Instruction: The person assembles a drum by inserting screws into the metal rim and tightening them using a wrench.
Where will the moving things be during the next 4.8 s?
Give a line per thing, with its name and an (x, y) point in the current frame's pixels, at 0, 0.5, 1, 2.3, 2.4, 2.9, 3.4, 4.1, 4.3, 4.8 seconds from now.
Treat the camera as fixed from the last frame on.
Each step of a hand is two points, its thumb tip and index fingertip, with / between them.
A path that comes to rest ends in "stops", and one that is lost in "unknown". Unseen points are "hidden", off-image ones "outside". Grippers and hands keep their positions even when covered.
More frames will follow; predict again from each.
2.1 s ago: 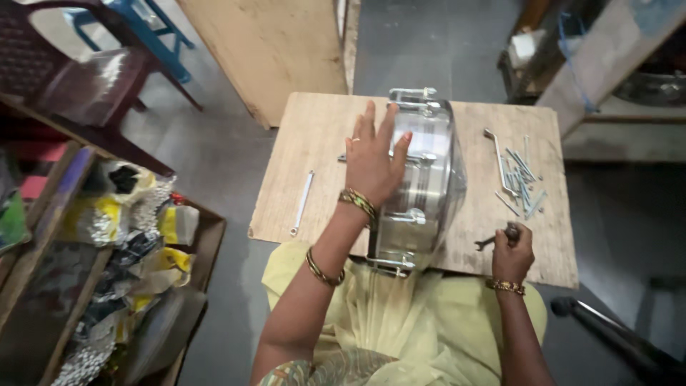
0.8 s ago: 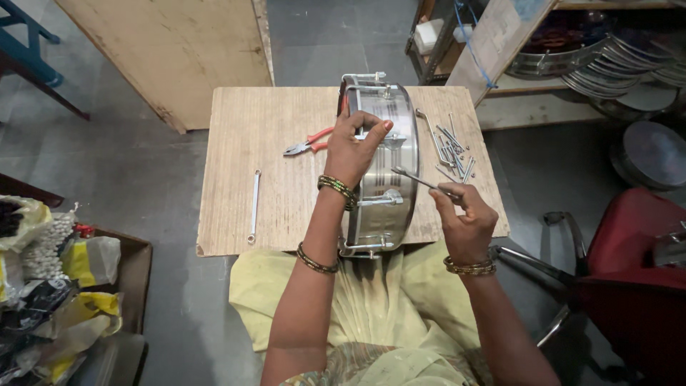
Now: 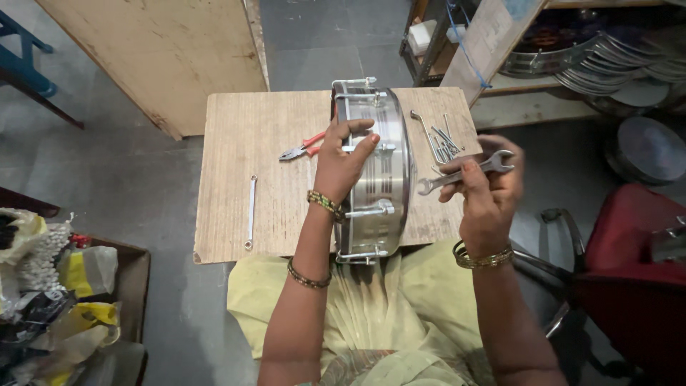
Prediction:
steel snare drum: (372, 172) (369, 174) (369, 173) (369, 181) (369, 176) (368, 180) (369, 178) (373, 188) stops
open-ended steel wrench: (465, 174) (429, 174) (419, 161) (422, 129) (430, 150) (407, 147) (423, 184) (412, 143) (434, 185) (421, 170)
left hand: (375, 140)/(369, 126) (382, 162)/(372, 141) (385, 166)/(370, 140) (349, 160)/(330, 121) (349, 160)/(329, 123) (346, 162)/(329, 125) (347, 166)/(332, 132) (349, 180)/(333, 146) stops
right hand: (472, 162)/(478, 146) (436, 172)/(453, 162) (423, 153)/(435, 143) (420, 116)/(430, 100) (428, 144)/(442, 131) (404, 136)/(413, 120) (418, 177)/(429, 172) (414, 124)/(421, 109) (430, 175)/(443, 165) (417, 164)/(425, 150)

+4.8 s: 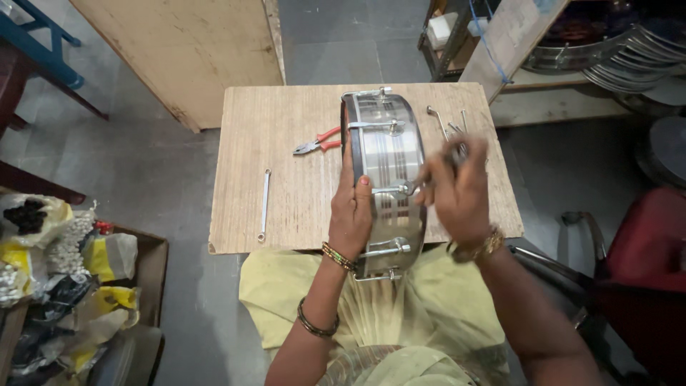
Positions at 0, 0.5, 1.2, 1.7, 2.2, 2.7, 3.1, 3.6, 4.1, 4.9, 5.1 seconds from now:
open-ended steel wrench: (436, 170) (440, 203) (433, 158) (437, 208) (452, 184) (436, 219) (440, 171) (437, 199) (445, 212) (454, 191) (436, 222)
left hand: (361, 179)/(347, 141) (360, 183)/(345, 145) (362, 186)/(346, 144) (365, 186)/(348, 145) (364, 191)/(348, 151) (365, 192)/(347, 153) stops
right hand: (432, 165)/(441, 151) (437, 196)/(449, 192) (433, 145)/(438, 126) (429, 197)/(441, 185) (448, 174)/(457, 164) (434, 208)/(438, 209) (439, 160)/(448, 138) (430, 189)/(435, 173) (438, 204)/(445, 194) (449, 186)/(466, 169) (431, 217)/(442, 214)

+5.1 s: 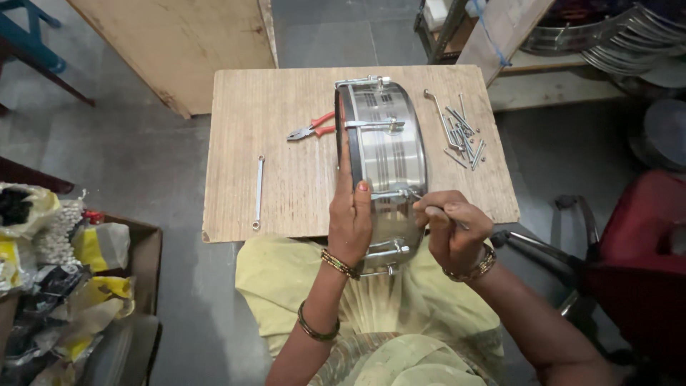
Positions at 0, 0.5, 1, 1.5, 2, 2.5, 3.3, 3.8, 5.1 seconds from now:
open-ended steel wrench: (438, 210) (429, 162) (438, 201) (452, 200) (426, 175) (434, 221) (440, 210) (444, 158) (447, 185)
left hand: (361, 183)/(343, 143) (364, 191)/(345, 149) (366, 190)/(348, 148) (362, 189)/(345, 148) (368, 201)/(350, 156) (366, 189)/(347, 147) (363, 183)/(346, 142) (363, 185)/(345, 144) (382, 194)/(365, 147)
right hand: (433, 206)/(445, 202) (426, 145)/(430, 117) (432, 190)/(436, 181) (443, 189)/(461, 179) (421, 154)/(421, 133) (432, 214)/(445, 208) (433, 205)/(448, 198) (443, 145)/(453, 125) (446, 174)/(458, 154)

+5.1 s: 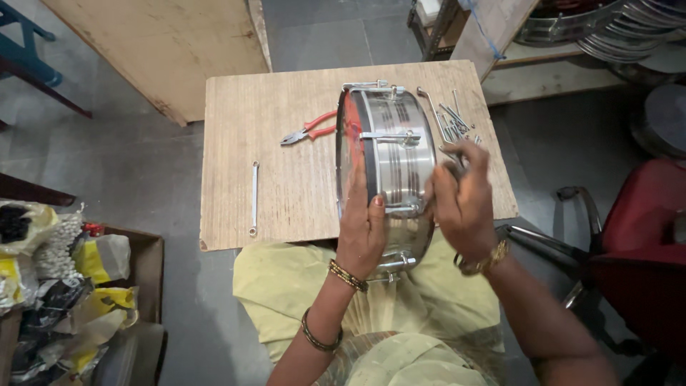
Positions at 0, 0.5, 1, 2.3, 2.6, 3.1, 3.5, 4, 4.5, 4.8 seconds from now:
steel snare drum: (387, 181) (386, 179) (386, 172) (387, 199) (380, 202) (384, 201) stops
open-ended steel wrench: (441, 183) (460, 179) (439, 155) (427, 212) (467, 226) (438, 204) (421, 160) (440, 198) (460, 183) (442, 188)
left hand: (376, 196)/(357, 151) (367, 180)/(348, 139) (376, 182)/(355, 144) (373, 193)/(333, 157) (364, 203)/(335, 165) (376, 214)/(347, 177) (381, 221)/(353, 181) (378, 223)/(351, 183) (376, 222)/(349, 184) (373, 219)/(344, 181)
right hand: (439, 173)/(449, 152) (457, 171)/(474, 156) (433, 145)/(441, 123) (423, 202)/(430, 180) (464, 211)/(480, 200) (434, 198)/(442, 199) (423, 129)/(424, 112) (436, 185)/(450, 174) (458, 175)/(477, 157) (436, 183)/(454, 164)

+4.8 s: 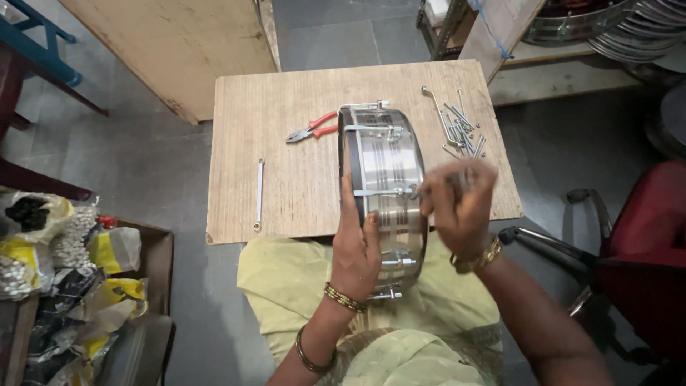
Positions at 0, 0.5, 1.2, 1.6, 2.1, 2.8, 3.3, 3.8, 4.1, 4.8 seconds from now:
open-ended steel wrench: (439, 186) (461, 190) (458, 172) (437, 170) (448, 208) (458, 194) (421, 162) (433, 176) (425, 158) (411, 161)
right hand: (434, 180)/(452, 161) (454, 178)/(473, 165) (459, 159)/(472, 141) (433, 159)/(439, 142) (448, 195)/(464, 185) (451, 182)/(470, 169) (418, 137)/(417, 120) (427, 168)/(433, 150) (424, 134)/(425, 113) (406, 134)/(404, 117)

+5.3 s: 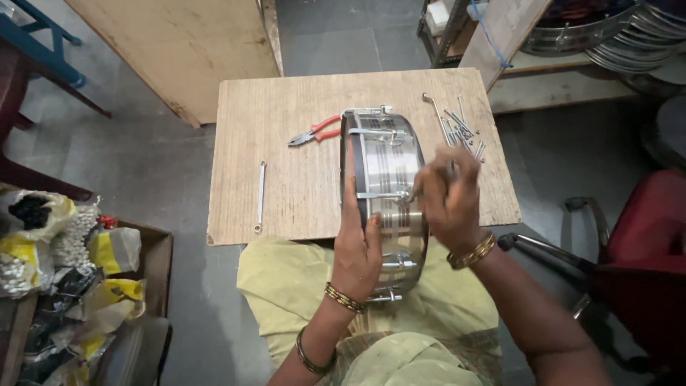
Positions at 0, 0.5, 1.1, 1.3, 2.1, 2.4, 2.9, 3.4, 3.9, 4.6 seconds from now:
open-ended steel wrench: (430, 182) (444, 172) (408, 159) (437, 162) (437, 165) (422, 175) (442, 164) (414, 154) (436, 178) (450, 154)
left hand: (372, 219)/(347, 180) (371, 218)/(345, 180) (373, 219)/(346, 180) (372, 218)/(345, 181) (372, 219)/(345, 182) (374, 220)/(348, 181) (368, 211)/(342, 174) (367, 212)/(340, 175) (373, 216)/(347, 177) (365, 205)/(336, 168)
right hand: (422, 170)/(432, 149) (438, 162)/(451, 139) (401, 135)/(398, 118) (433, 147)/(440, 123) (431, 152)/(437, 129) (422, 158)/(428, 136) (436, 154)/(448, 136) (409, 132)/(412, 111) (432, 160)/(447, 139) (448, 140)/(460, 128)

